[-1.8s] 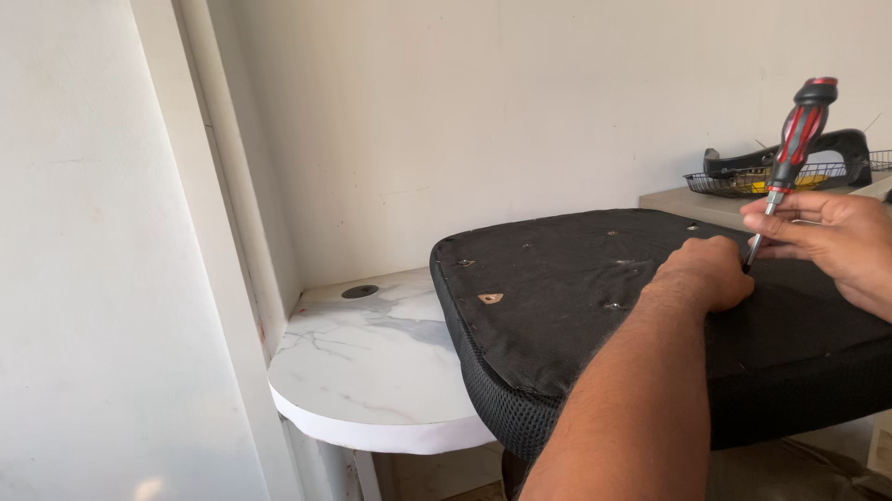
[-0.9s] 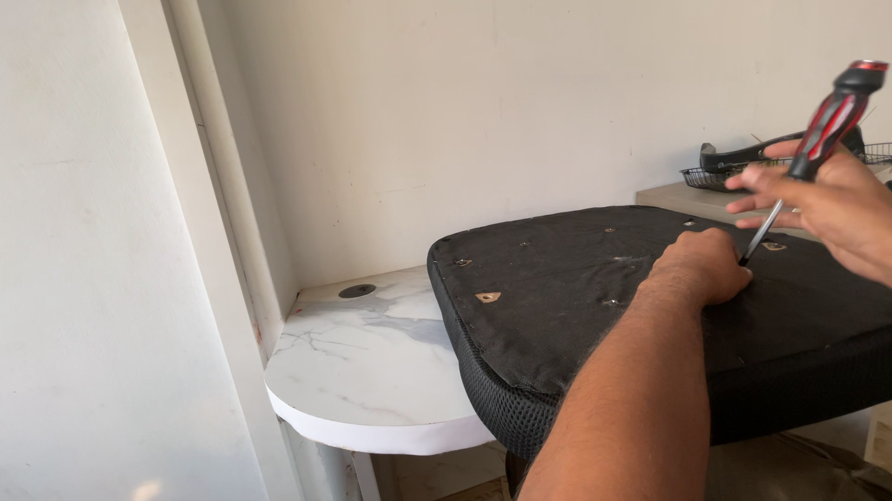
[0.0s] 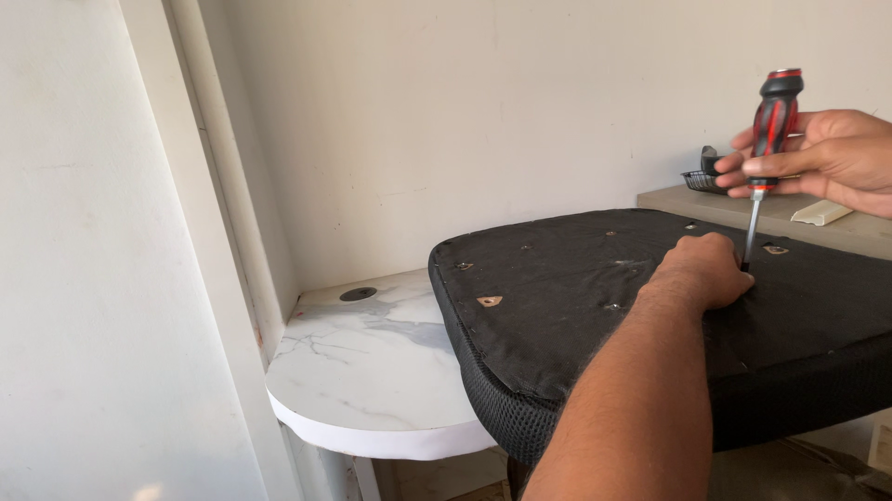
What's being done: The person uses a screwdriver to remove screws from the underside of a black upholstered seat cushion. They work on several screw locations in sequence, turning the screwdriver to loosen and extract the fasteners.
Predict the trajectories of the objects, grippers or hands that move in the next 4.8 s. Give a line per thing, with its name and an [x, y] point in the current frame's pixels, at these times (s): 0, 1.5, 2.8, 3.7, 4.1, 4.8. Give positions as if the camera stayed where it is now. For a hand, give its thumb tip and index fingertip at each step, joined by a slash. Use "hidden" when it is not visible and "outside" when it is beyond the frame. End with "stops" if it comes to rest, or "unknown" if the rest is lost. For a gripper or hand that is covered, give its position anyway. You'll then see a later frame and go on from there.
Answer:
red and black screwdriver: [768, 156] [777, 161] [778, 160] [770, 158] [782, 157] [792, 160]
right hand: [749, 164]/[734, 147] [763, 166]/[772, 147] [766, 168]/[777, 147] [761, 167]/[750, 144] [773, 168]/[799, 138] [765, 161]/[780, 133]

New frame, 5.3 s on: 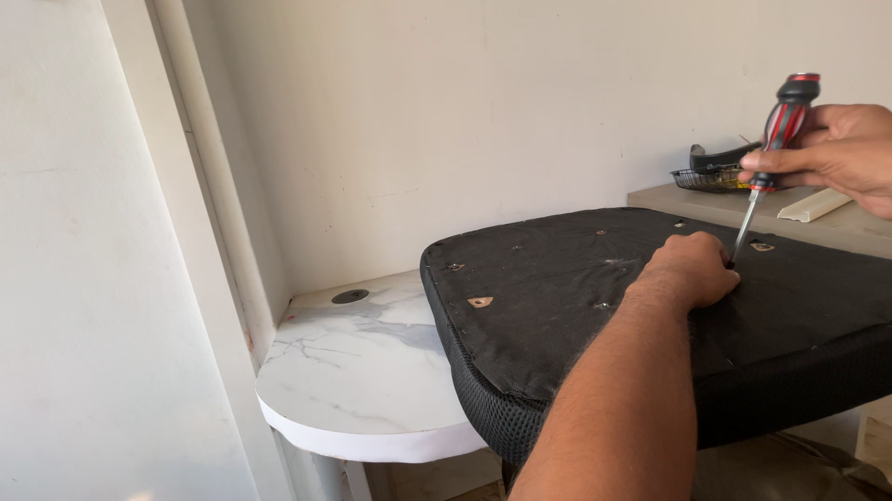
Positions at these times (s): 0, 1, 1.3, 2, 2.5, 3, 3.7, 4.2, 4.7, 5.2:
right hand: [762, 157]/[775, 140] [768, 163]/[777, 146] [765, 165]/[780, 146] [767, 156]/[782, 140] [770, 164]/[749, 139] [766, 156]/[773, 149] [760, 161]/[765, 135] [763, 161]/[777, 145] [760, 166]/[750, 135] [777, 156]/[795, 140]

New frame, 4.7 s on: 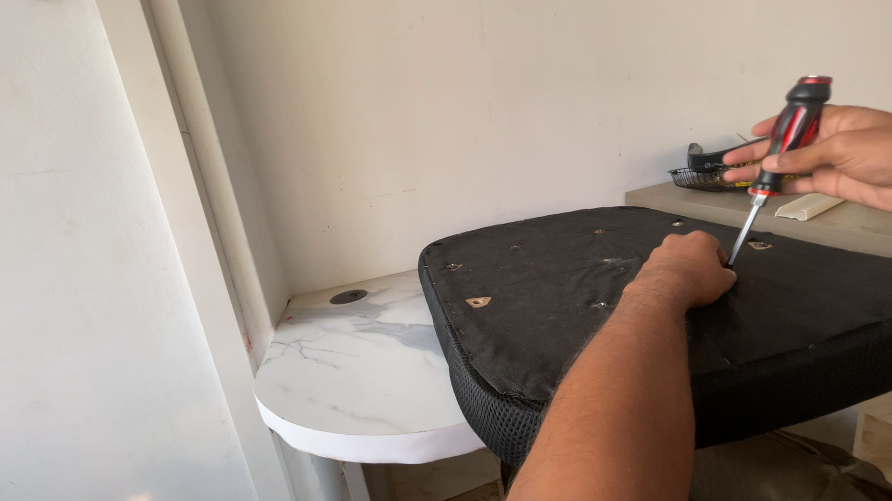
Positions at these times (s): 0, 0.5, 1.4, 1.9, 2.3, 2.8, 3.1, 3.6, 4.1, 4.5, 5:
right hand: [757, 165]/[747, 134] [774, 156]/[792, 139] [775, 161]/[790, 140] [751, 166]/[750, 136] [767, 166]/[750, 148] [764, 159]/[779, 135] [767, 158]/[784, 138] [766, 161]/[776, 138] [760, 166]/[749, 140] [757, 166]/[735, 141] [770, 160]/[782, 143]

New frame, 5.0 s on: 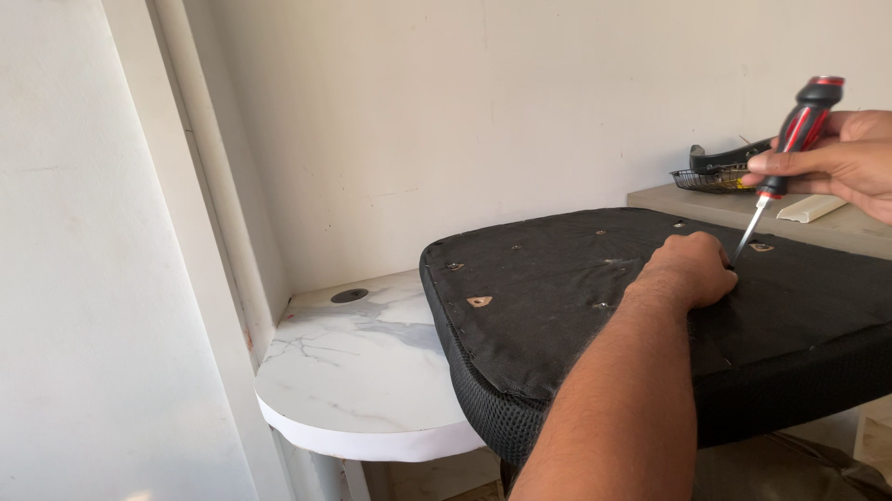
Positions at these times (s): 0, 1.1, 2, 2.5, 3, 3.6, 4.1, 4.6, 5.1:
red and black screwdriver: [785, 157] [800, 158] [801, 154] [732, 281] [755, 334] [849, 313] [811, 204] [854, 185] [793, 160]
black upholstered seat cushion: [644, 316] [644, 316] [644, 316] [648, 314] [644, 314] [625, 294] [619, 271] [648, 285] [670, 283]
left hand: [726, 281]/[724, 267] [728, 281]/[727, 267] [742, 284]/[720, 274] [468, 250]/[434, 258] [462, 271]/[456, 295] [464, 260]/[455, 278] [557, 281]/[522, 320] [663, 315]/[636, 342] [747, 320]/[722, 367]
right hand: [774, 162]/[785, 144] [770, 167]/[769, 148] [779, 157]/[767, 148] [692, 332]/[708, 307] [708, 418]/[694, 340] [803, 367]/[805, 296] [718, 277]/[722, 257] [651, 293]/[649, 322] [763, 172]/[769, 159]

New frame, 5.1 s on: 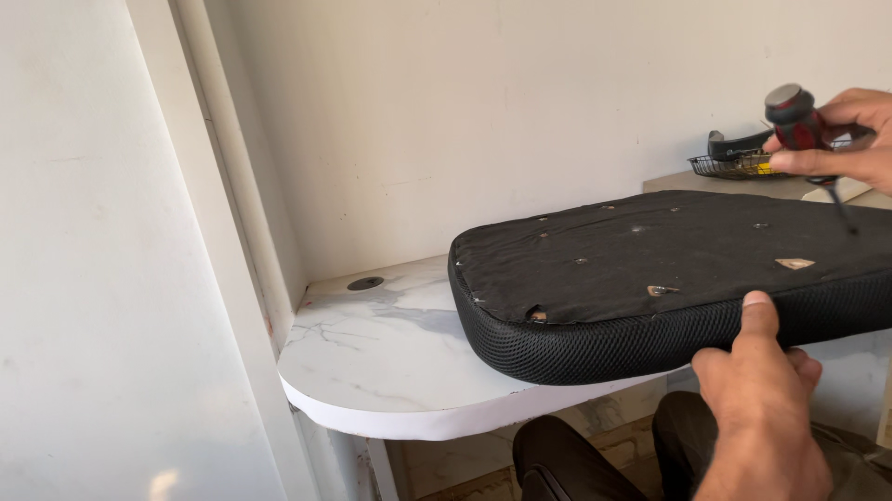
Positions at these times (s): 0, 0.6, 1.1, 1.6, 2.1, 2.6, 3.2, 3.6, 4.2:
red and black screwdriver: [811, 149] [759, 149] [718, 162] [704, 165] [695, 163] [683, 169] [690, 163] [683, 164] [674, 168]
left hand: [763, 313]/[737, 361] [653, 308]/[651, 298] [659, 310]/[652, 299] [679, 315]/[656, 298] [677, 313]/[655, 299] [679, 314]/[657, 302] [682, 314]/[658, 302] [682, 314]/[658, 302] [654, 309]/[659, 294]
right hand: [779, 161]/[786, 148] [764, 112]/[742, 157] [704, 138]/[692, 170] [688, 173]/[671, 165] [692, 172]/[666, 165] [683, 179]/[656, 171] [673, 189]/[655, 175] [675, 184]/[654, 170] [682, 181]/[649, 164]

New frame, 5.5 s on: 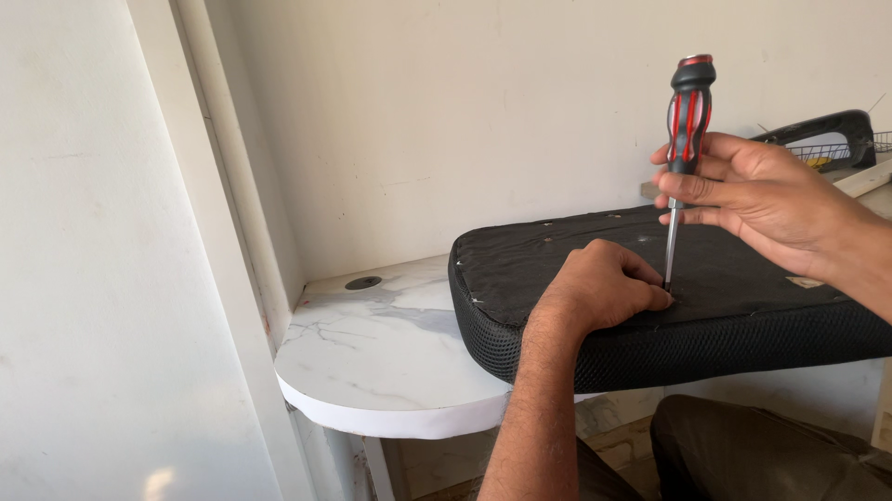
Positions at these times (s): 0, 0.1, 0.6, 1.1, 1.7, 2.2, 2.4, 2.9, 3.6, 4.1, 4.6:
right hand: [674, 179]/[656, 166] [670, 179]/[645, 161] [671, 175]/[646, 161] [680, 168]/[649, 157] [678, 174]/[661, 160] [683, 167]/[660, 156] [675, 167]/[654, 156] [673, 167]/[655, 158] [669, 168]/[650, 157] [668, 165]/[641, 161] [681, 158]/[651, 154]

